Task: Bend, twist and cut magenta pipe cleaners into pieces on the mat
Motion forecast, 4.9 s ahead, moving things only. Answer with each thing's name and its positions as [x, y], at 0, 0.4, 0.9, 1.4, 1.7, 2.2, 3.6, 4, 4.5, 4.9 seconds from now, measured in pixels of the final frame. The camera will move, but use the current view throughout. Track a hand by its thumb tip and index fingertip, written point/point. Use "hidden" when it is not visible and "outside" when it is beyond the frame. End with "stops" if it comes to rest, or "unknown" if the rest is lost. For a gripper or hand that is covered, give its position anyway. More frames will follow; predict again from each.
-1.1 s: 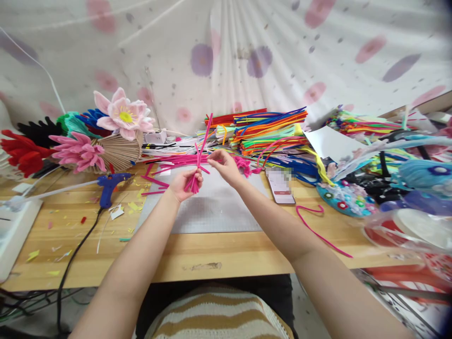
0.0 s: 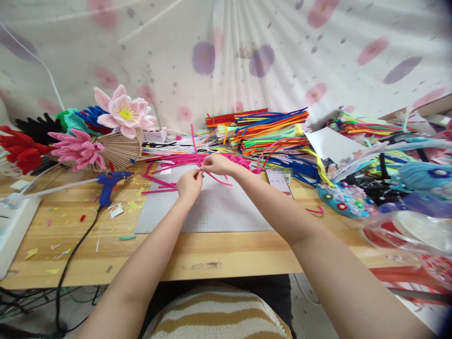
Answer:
magenta pipe cleaner bundle: [200, 171] [204, 179] [200, 180] [202, 181] [202, 185] [202, 183] [205, 182] [203, 182] [206, 177] [205, 173]
left hand: [203, 172]/[205, 174] [208, 172]/[205, 173] [201, 167]/[197, 173] [204, 172]/[202, 174] [204, 177]/[201, 179] [203, 172]/[201, 175] [206, 174]/[203, 176] [204, 170]/[200, 174] [190, 165]/[191, 161] [204, 177]/[206, 177]
right hand: [203, 168]/[204, 170] [204, 170]/[204, 169] [199, 174]/[201, 180] [203, 178]/[206, 179] [204, 180]/[207, 183] [206, 179]/[207, 179] [207, 176]/[207, 172] [202, 178]/[203, 182] [202, 175]/[205, 179] [205, 168]/[204, 169]

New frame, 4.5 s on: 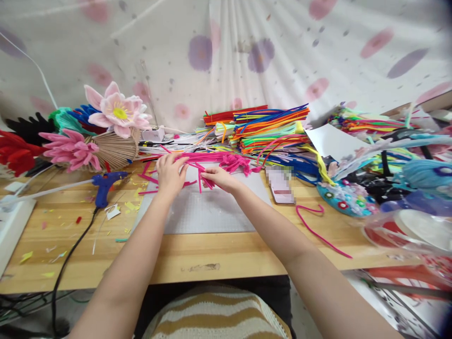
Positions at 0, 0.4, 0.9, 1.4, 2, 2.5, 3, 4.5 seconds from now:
left hand: [187, 165]/[188, 161] [202, 177]/[204, 177] [203, 180]/[203, 185] [203, 169]/[198, 174] [206, 178]/[202, 179] stops
right hand: [200, 175]/[203, 179] [203, 168]/[201, 169] [199, 172]/[200, 174] [200, 174]/[203, 178] [204, 176]/[207, 178] [201, 179]/[205, 173] stops

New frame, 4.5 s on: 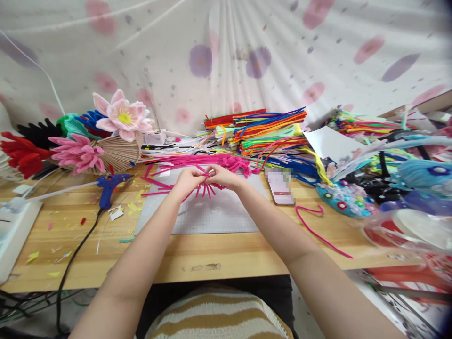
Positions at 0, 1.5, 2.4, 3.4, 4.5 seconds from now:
left hand: [206, 178]/[206, 180] [209, 174]/[205, 177] [210, 181]/[208, 180] [199, 169]/[204, 167] [197, 171]/[202, 175]
right hand: [205, 183]/[206, 175] [206, 181]/[207, 175] [208, 183]/[207, 177] [202, 175]/[202, 176] [192, 180]/[195, 185]

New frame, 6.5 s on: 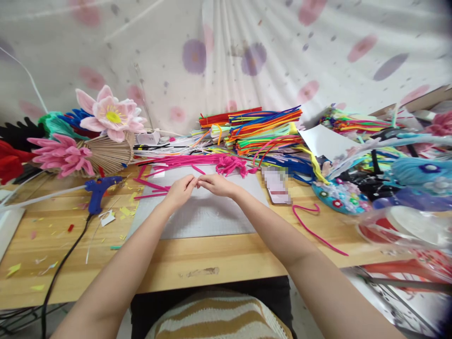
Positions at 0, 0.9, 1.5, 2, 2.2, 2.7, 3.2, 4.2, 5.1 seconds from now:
magenta pipe cleaner bundle: [198, 186] [204, 191] [202, 188] [205, 190] [207, 187] [200, 187] [200, 186] [203, 188] [204, 188]
left hand: [197, 179]/[196, 188] [201, 185]/[200, 193] [204, 182]/[199, 189] [197, 174]/[192, 184] [192, 169]/[190, 177] [202, 175]/[198, 176] [203, 179]/[200, 178] stops
right hand: [198, 183]/[197, 189] [201, 186]/[204, 195] [202, 186]/[204, 191] [198, 181]/[200, 188] [199, 180]/[201, 185] [198, 182]/[202, 186] [202, 185]/[203, 183] [202, 186]/[205, 181] [202, 183]/[204, 179]

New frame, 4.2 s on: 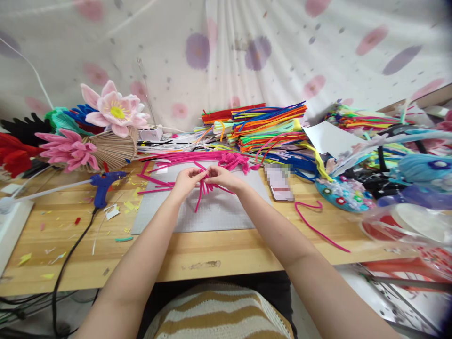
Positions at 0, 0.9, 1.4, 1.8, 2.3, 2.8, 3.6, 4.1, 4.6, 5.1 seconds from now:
right hand: [204, 181]/[207, 176] [204, 178]/[207, 175] [207, 178]/[209, 175] [209, 183]/[209, 175] [208, 182]/[209, 175] [208, 182]/[208, 173] [200, 177]/[200, 181] [203, 172]/[198, 180] [200, 176]/[207, 178] [199, 175]/[203, 176]

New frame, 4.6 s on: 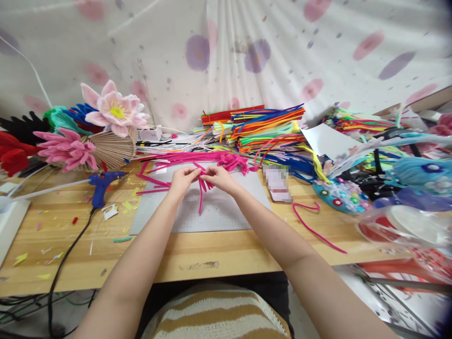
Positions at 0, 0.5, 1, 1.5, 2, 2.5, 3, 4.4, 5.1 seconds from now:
left hand: [203, 170]/[200, 172] [203, 170]/[203, 172] [202, 175]/[197, 176] [196, 173]/[195, 176] [210, 180]/[202, 172] [210, 180]/[212, 184] [207, 184]/[210, 184] [211, 187]/[215, 187] [208, 183]/[211, 184]
right hand: [199, 177]/[206, 178] [199, 176]/[202, 176] [200, 179]/[204, 182] [197, 187]/[200, 192] [204, 176]/[205, 181] [208, 172]/[210, 177] [205, 177]/[208, 181] [214, 161]/[209, 166] [208, 175]/[205, 178]

